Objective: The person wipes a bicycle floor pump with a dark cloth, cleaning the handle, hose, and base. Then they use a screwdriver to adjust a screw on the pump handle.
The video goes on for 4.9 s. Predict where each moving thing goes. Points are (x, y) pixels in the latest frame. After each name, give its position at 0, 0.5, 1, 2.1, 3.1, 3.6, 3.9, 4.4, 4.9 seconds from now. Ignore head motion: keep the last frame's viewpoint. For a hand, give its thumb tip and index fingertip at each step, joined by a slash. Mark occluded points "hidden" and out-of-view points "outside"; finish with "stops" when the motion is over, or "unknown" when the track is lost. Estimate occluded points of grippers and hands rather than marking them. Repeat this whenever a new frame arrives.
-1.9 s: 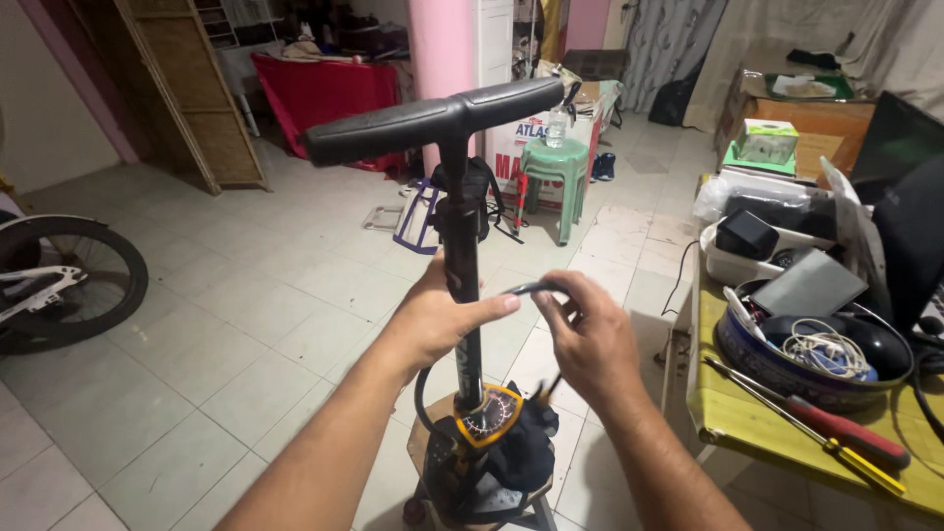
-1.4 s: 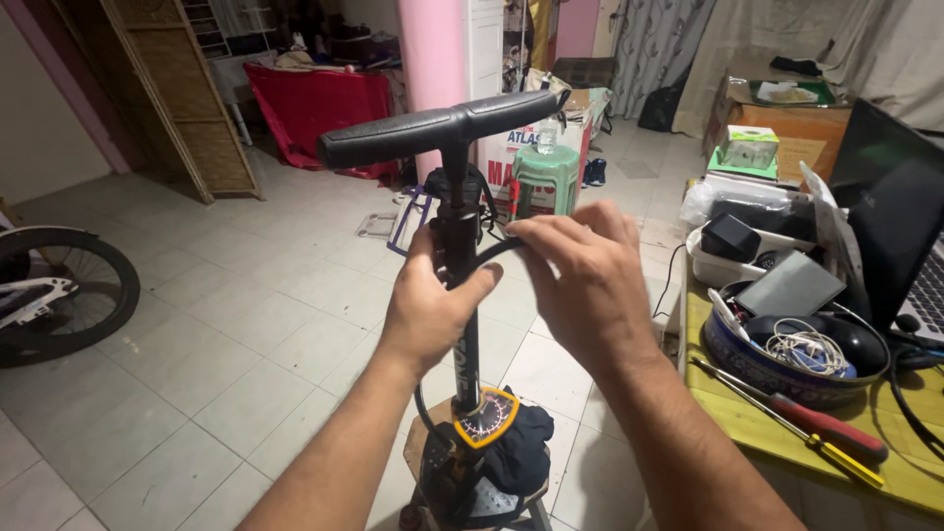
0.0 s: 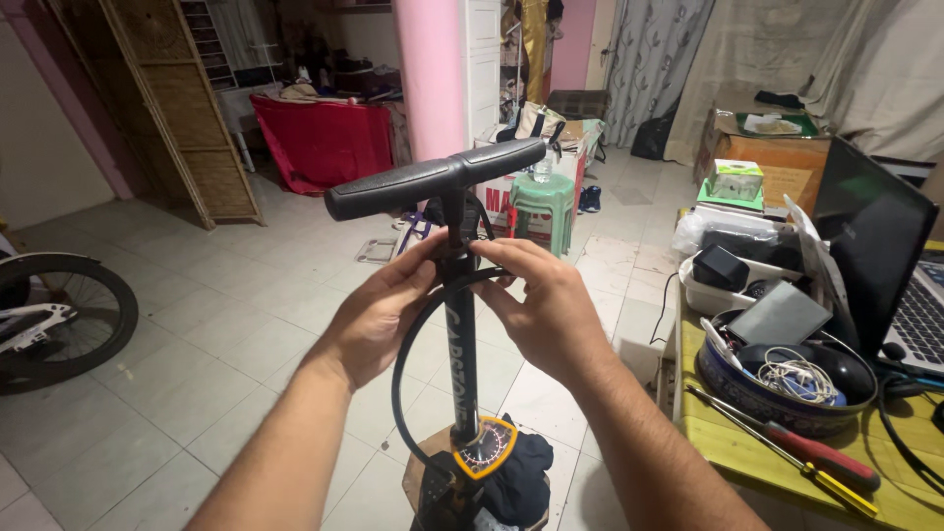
black bicycle floor pump: (460, 317) (461, 330) (459, 341) (459, 319) stops
left hand: (428, 262)/(454, 237) (436, 262)/(459, 240) (458, 314)/(451, 240) (471, 337)/(439, 278) (461, 343)/(430, 291) (461, 340)/(438, 300) (465, 339)/(434, 293) stops
right hand: (477, 287)/(471, 244) (478, 284)/(468, 255) (482, 307)/(476, 258) (503, 455)/(501, 441) (529, 448)/(559, 411) (520, 469)/(550, 425) (577, 447)/(579, 438) (755, 433)/(758, 425) (758, 438)/(761, 427)

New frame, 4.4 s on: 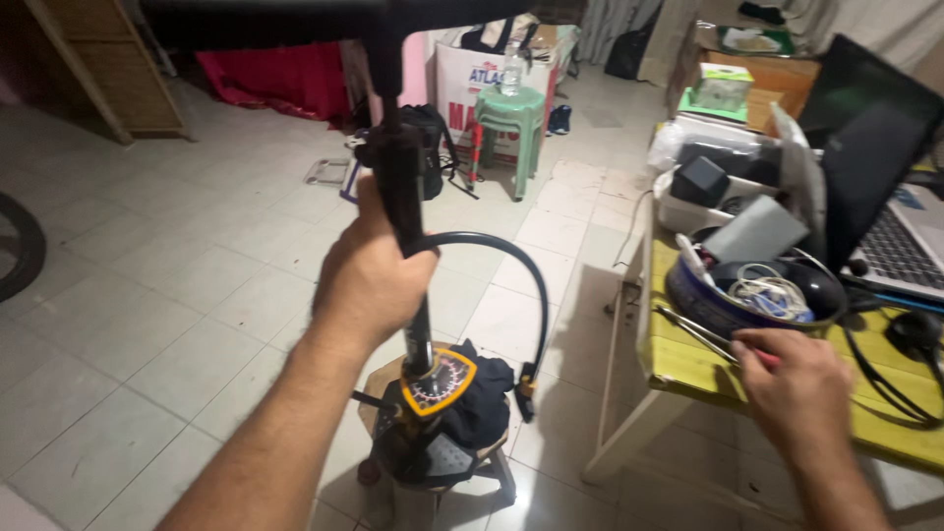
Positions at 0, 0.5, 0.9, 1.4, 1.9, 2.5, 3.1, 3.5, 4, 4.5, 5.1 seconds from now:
black bicycle floor pump: (410, 233) (408, 227) (411, 238) (416, 252) (409, 258) (414, 312) (420, 317) (424, 312) (461, 305) (437, 306) (441, 290)
left hand: (424, 248)/(390, 193) (429, 243)/(389, 195) (434, 257)/(392, 193) (436, 267)/(397, 200) (429, 262)/(385, 209) (447, 282)/(407, 214) (449, 289)/(403, 217) (457, 272)/(413, 225) (495, 273)/(453, 223) (463, 265)/(423, 218) (472, 251)/(434, 216)
right hand: (736, 349)/(740, 340) (740, 353)/(743, 343) (715, 362)/(720, 350) (660, 360)/(663, 351) (625, 360)/(621, 347) (471, 288)/(497, 266) (497, 300)/(507, 262) (628, 299)/(628, 281) (762, 339)/(758, 322) (792, 354)/(791, 345) (790, 354)/(794, 346)

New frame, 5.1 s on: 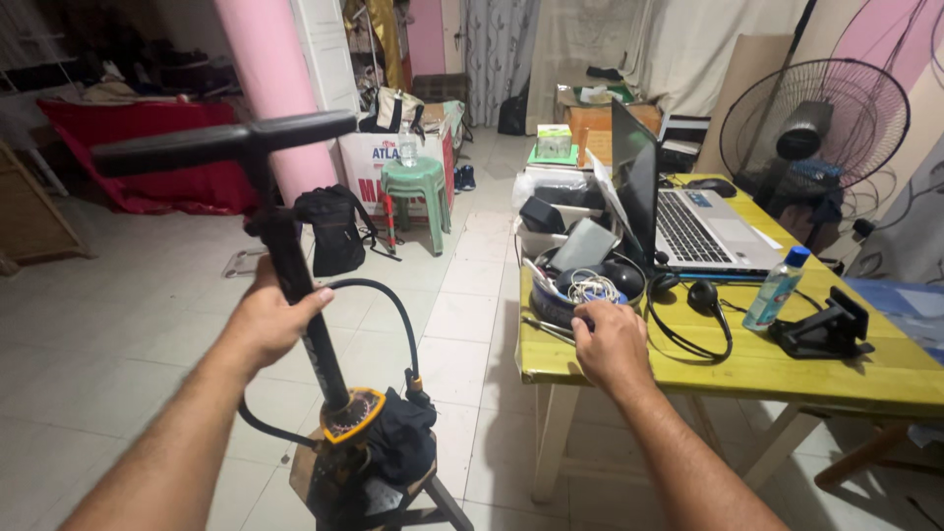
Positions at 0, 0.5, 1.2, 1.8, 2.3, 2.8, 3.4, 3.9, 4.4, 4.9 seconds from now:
black bicycle floor pump: (313, 327) (328, 319) (348, 288) (331, 289) (312, 292) (275, 316) (273, 327) (270, 326) stops
red-handled screwdriver: (569, 333) (569, 333) (569, 333) (580, 335) (532, 304) (418, 332) (396, 356) (366, 360) (334, 362) (319, 367)
left hand: (330, 293)/(300, 273) (351, 286)/(316, 264) (377, 281)/(339, 250) (359, 283)/(325, 259) (339, 288)/(299, 270) (304, 313)/(271, 290) (305, 320)/(261, 291) (302, 320)/(258, 293) (300, 318)/(255, 293) (293, 322)/(253, 295)
right hand: (575, 322)/(579, 316) (585, 327)/(588, 315) (584, 347)/(583, 339) (595, 337)/(591, 331) (551, 311)/(546, 304) (438, 334)/(437, 325) (430, 354)/(424, 355) (377, 355)/(388, 321) (342, 354)/(352, 324) (328, 359)/(337, 322)

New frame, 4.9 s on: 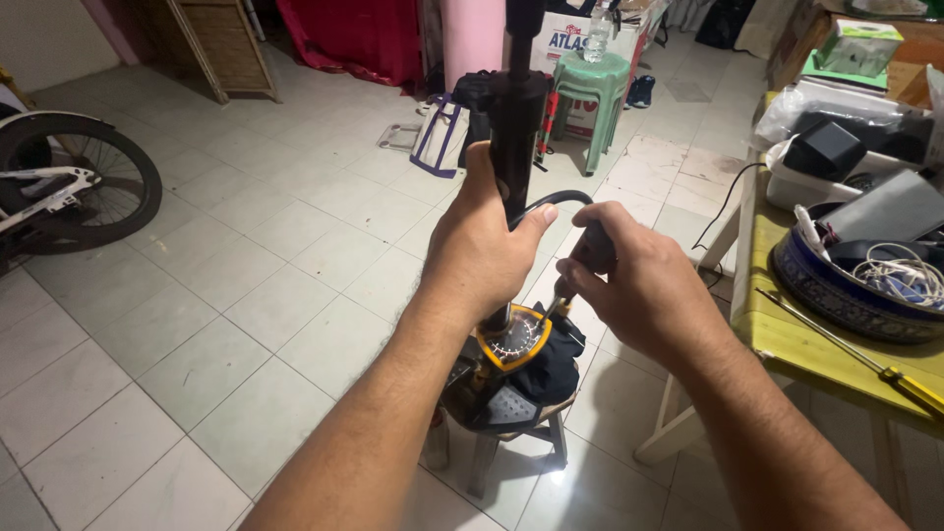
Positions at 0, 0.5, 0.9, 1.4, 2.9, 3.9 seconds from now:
black bicycle floor pump: (510, 204) (514, 202) (517, 197) (512, 198) (508, 206) (511, 171)
red-handled screwdriver: (569, 280) (570, 279) (564, 270) (559, 290) (550, 320) (615, 234)
left hand: (548, 211)/(506, 161) (551, 211)/(509, 164) (554, 204)/(509, 155) (548, 203)/(497, 152) (546, 204)/(498, 153) (556, 193)/(504, 136)
right hand: (567, 271)/(585, 225) (568, 268)/(583, 222) (554, 256)/(583, 232) (546, 276)/(578, 254) (552, 333)/(547, 353) (596, 256)/(600, 247)

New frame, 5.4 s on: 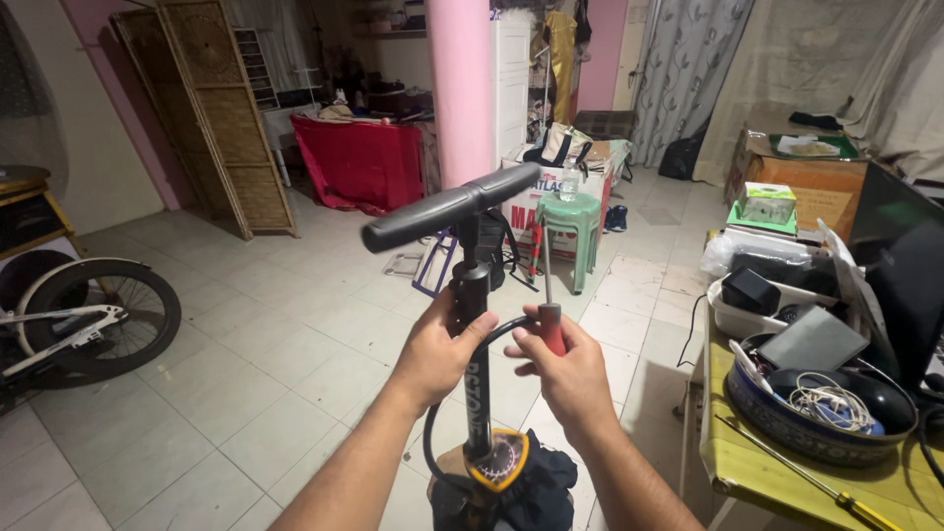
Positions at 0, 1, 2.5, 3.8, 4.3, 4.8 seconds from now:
black bicycle floor pump: (476, 361) (477, 375) (463, 377) (467, 344) stops
red-handled screwdriver: (550, 317) (540, 305) (549, 451) (577, 463) (550, 499) (561, 483)
dark cloth: (543, 490) (543, 490) (543, 490) (537, 459) (520, 474) (517, 469)
left hand: (491, 317)/(480, 297) (492, 320)/(486, 293) (491, 334)/(476, 309) (491, 300)/(474, 279) (502, 299)/(485, 281) (502, 301)/(484, 275)
right hand: (518, 331)/(524, 309) (505, 322)/(507, 301) (531, 467)/(540, 459) (557, 471)/(571, 472) (526, 502)/(541, 488) (536, 480)/(557, 484)

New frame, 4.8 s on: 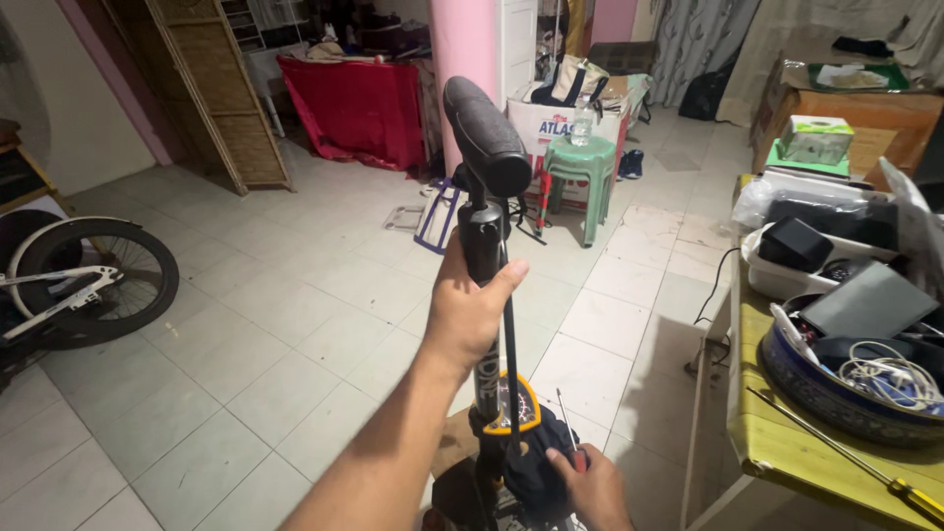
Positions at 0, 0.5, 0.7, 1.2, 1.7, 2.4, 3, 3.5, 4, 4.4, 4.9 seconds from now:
black bicycle floor pump: (485, 317) (486, 333) (490, 334) stops
red-handled screwdriver: (578, 457) (583, 409) (579, 373) (557, 333) (569, 328) (565, 334) (583, 352) (589, 342) (606, 318) (596, 317) (599, 311)
dark cloth: (537, 465) (597, 530) stops
left hand: (522, 265)/(499, 231) (521, 268)/(497, 239) (523, 270)/(497, 234) (522, 268)/(495, 234) (519, 269)/(480, 227) (499, 253)/(507, 256) (499, 250)/(503, 255) (504, 255)/(500, 248) (501, 254)/(503, 258) stops
right hand: (551, 455)/(574, 457) (564, 420)/(571, 408) (576, 381)/(566, 370) (553, 343)/(541, 303) (564, 355)/(563, 311) (555, 361)/(553, 298) (596, 402)/(589, 326) (614, 389)/(609, 322) (604, 352)/(660, 292) (603, 338)/(649, 323) (601, 347)/(664, 291)

